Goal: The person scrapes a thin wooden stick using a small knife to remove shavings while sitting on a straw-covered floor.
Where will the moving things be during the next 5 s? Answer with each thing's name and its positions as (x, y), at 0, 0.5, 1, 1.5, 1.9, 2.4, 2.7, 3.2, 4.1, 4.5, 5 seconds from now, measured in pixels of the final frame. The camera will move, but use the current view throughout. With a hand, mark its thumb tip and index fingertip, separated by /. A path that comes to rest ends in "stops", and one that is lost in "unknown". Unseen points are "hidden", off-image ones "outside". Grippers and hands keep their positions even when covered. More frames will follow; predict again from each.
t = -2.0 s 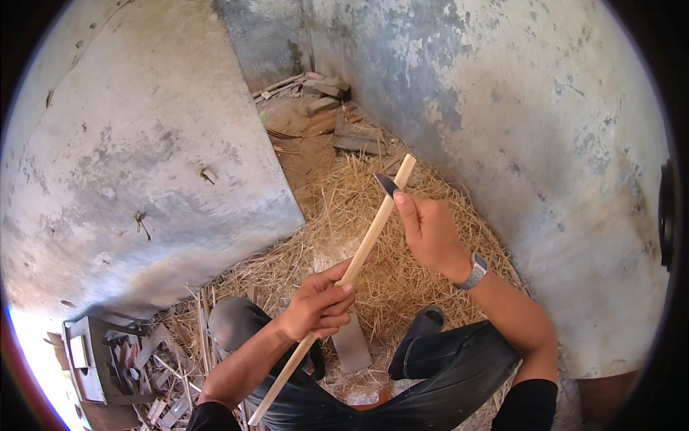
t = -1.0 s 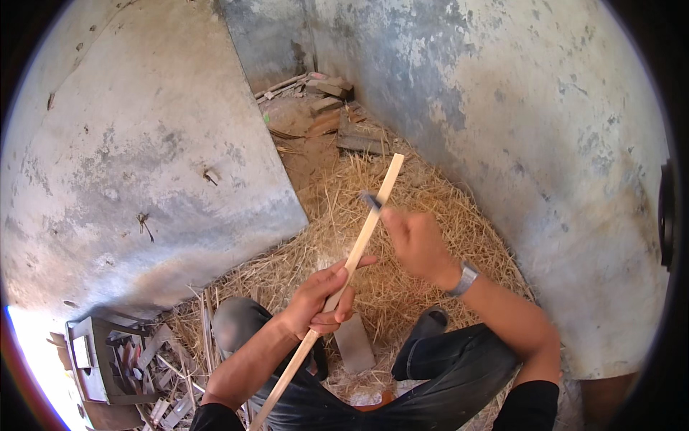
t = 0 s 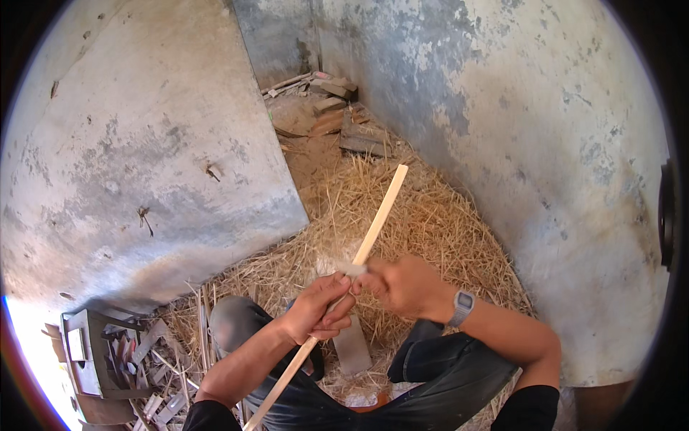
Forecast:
thin wooden stick: (341, 293) (339, 291) (375, 280) (386, 264) (374, 257) (367, 253) (365, 251) (363, 250) (360, 243) (363, 259) (376, 266)
small knife: (364, 273) (417, 192) (454, 191) (464, 178) (431, 187) (386, 236) (374, 247) (374, 244) (352, 259) (396, 232) (442, 180)
left hand: (344, 276)/(356, 292) (345, 283)/(355, 301) (364, 290)/(380, 292) (357, 297)/(372, 277) (353, 289)/(369, 269) (352, 282)/(367, 260) (351, 279)/(364, 253) (351, 273)/(363, 248) (344, 274)/(358, 249) (349, 272)/(369, 277) (352, 280)/(369, 301)
right hand: (376, 253)/(389, 259) (414, 200)/(411, 214) (433, 193)/(426, 202) (469, 178)/(460, 191) (426, 202)/(428, 212) (397, 226)/(403, 236) (385, 239)/(390, 246) (377, 244)/(380, 247) (362, 264)/(359, 263) (370, 248)/(378, 243) (440, 186)/(441, 212)

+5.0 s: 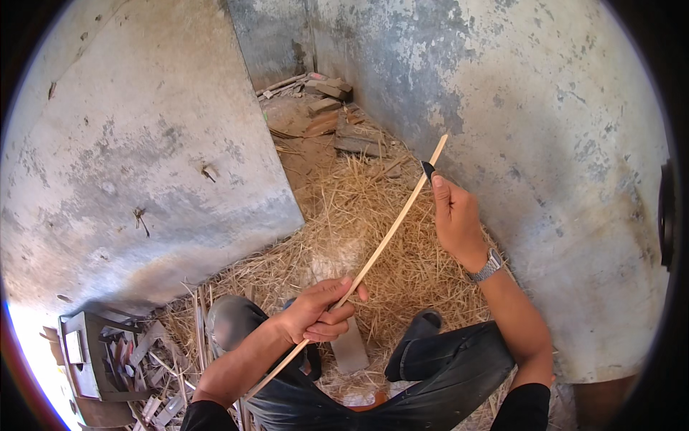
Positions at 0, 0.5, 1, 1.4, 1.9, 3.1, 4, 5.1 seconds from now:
thin wooden stick: (369, 264) (354, 266) (360, 271) (354, 268) (366, 265) (371, 290) (352, 280) (359, 298)
small knife: (434, 178) (377, 246) (375, 239) (348, 278) (414, 209) (479, 160) (380, 242) (433, 210)
left hand: (346, 278)/(363, 298) (343, 270)/(361, 287) (347, 270)/(368, 284) (338, 266)/(364, 262) (355, 278)/(371, 262) (365, 307)/(373, 274) (355, 288)/(364, 263) (368, 294)/(371, 261)
right hand: (432, 184)/(434, 209) (390, 235)/(399, 248) (377, 245)/(379, 256) (359, 270)/(369, 272) (399, 210)/(404, 234) (476, 154)/(469, 175) (387, 243)/(395, 251) (418, 208)/(416, 220)

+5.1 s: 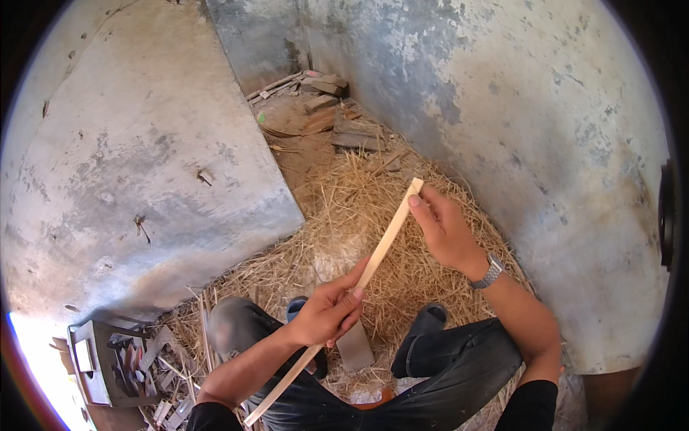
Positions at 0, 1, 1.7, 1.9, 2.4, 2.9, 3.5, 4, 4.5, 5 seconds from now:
thin wooden stick: (354, 295) (329, 292) (336, 290) (331, 286) (347, 290) (334, 294) (336, 288) (337, 291) (342, 288) (336, 293)
small knife: (427, 203) (383, 194) (371, 229) (366, 218) (444, 152) (379, 211) (416, 201) (376, 241) (445, 168) (396, 207)
left hand: (363, 291)/(367, 257) (341, 280)/(342, 248) (348, 284)/(344, 251) (344, 281)/(339, 245) (355, 298)/(356, 259) (343, 290)/(340, 254) (348, 285)/(356, 254) (346, 293)/(354, 260) (348, 285)/(363, 264) (345, 290)/(357, 264)
right hand: (410, 201)/(411, 214) (383, 198)/(396, 212) (367, 238)/(387, 242) (369, 219)/(389, 225) (446, 154)/(448, 168) (382, 217)/(400, 227) (412, 200)/(414, 220) (379, 236)/(398, 247) (440, 170)/(450, 202) (386, 229)/(405, 242)

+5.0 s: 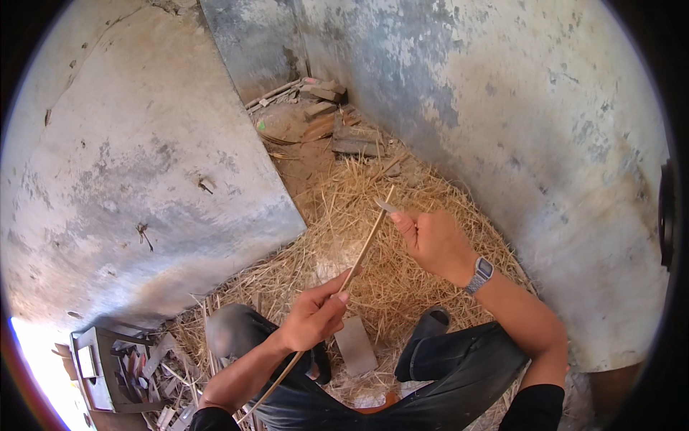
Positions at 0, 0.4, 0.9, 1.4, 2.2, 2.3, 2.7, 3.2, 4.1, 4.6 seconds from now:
thin wooden stick: (336, 298) (352, 306) (346, 301) (346, 300) (342, 298) (342, 296) (353, 302) (352, 301) (346, 295) (346, 296)
small knife: (394, 212) (446, 166) (439, 197) (421, 191) (397, 220) (377, 250) (440, 167) (444, 183) (409, 199) (390, 226)
left hand: (345, 295)/(356, 269) (354, 310)/(363, 278) (353, 302)/(365, 272) (356, 304)/(362, 273) (351, 302)/(354, 268) (349, 300)/(351, 266) (359, 313)/(365, 274) (358, 312)/(362, 275) (353, 301)/(352, 263) (355, 300)/(353, 262)
right hand: (385, 234)/(404, 246) (442, 170)/(451, 202) (418, 195)/(416, 203) (423, 198)/(427, 214) (400, 227)/(412, 245) (388, 243)/(402, 258) (442, 175)/(442, 198) (423, 192)/(425, 195) (411, 206)/(419, 224) (399, 226)/(403, 240)

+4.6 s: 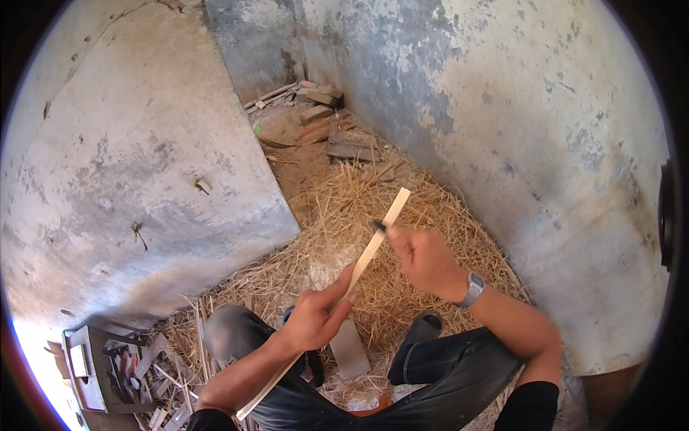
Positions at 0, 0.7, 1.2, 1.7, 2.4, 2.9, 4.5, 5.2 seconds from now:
thin wooden stick: (342, 298) (341, 298) (339, 296) (328, 295) (330, 285) (353, 275) (346, 270) (332, 265)
small knife: (386, 231) (406, 198) (395, 207) (363, 237) (376, 219) (416, 203) (377, 216) (362, 254)
left hand: (351, 303)/(349, 265) (352, 299)/(356, 268) (347, 293)/(357, 265) (345, 289)/(346, 260) (347, 286)/(345, 254) (354, 293)/(359, 271) (345, 292)/(350, 261) (327, 281)/(339, 252)
right hand: (396, 231)/(399, 244) (403, 213)/(403, 228) (391, 218)/(401, 239) (370, 240)/(383, 255) (370, 228)/(376, 242) (406, 205)/(420, 202) (384, 222)/(380, 227) (374, 243)/(377, 253)

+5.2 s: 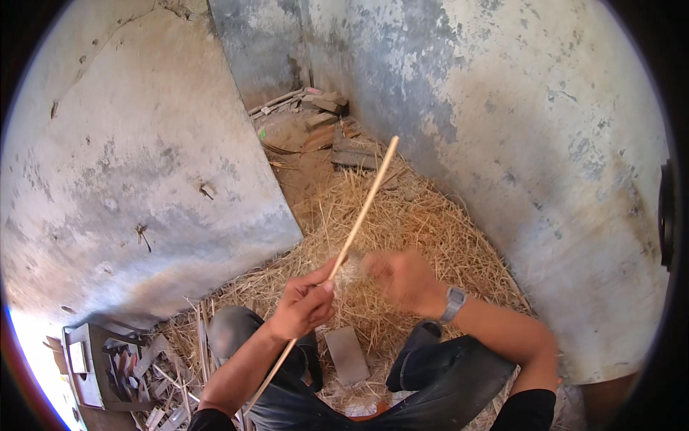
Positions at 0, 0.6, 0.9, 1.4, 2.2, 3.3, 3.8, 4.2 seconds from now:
thin wooden stick: (335, 270) (343, 275) (339, 278) (345, 274) (390, 271) (359, 265) (347, 256) (360, 256)
small knife: (364, 261) (396, 195) (383, 211) (434, 191) (474, 186) (370, 246) (367, 235) (398, 195)
left hand: (329, 286)/(342, 259) (341, 288)/(351, 258) (340, 286)/(349, 257) (338, 284)/(359, 264) (358, 302)/(377, 288) (342, 292)/(355, 272) (330, 281)/(353, 272) (345, 293)/(348, 266)
right hand: (376, 250)/(379, 260) (393, 210)/(399, 232) (375, 231)/(382, 250) (415, 203)/(420, 207) (455, 175)/(442, 195) (380, 234)/(386, 250) (379, 225)/(395, 246) (390, 210)/(401, 238)

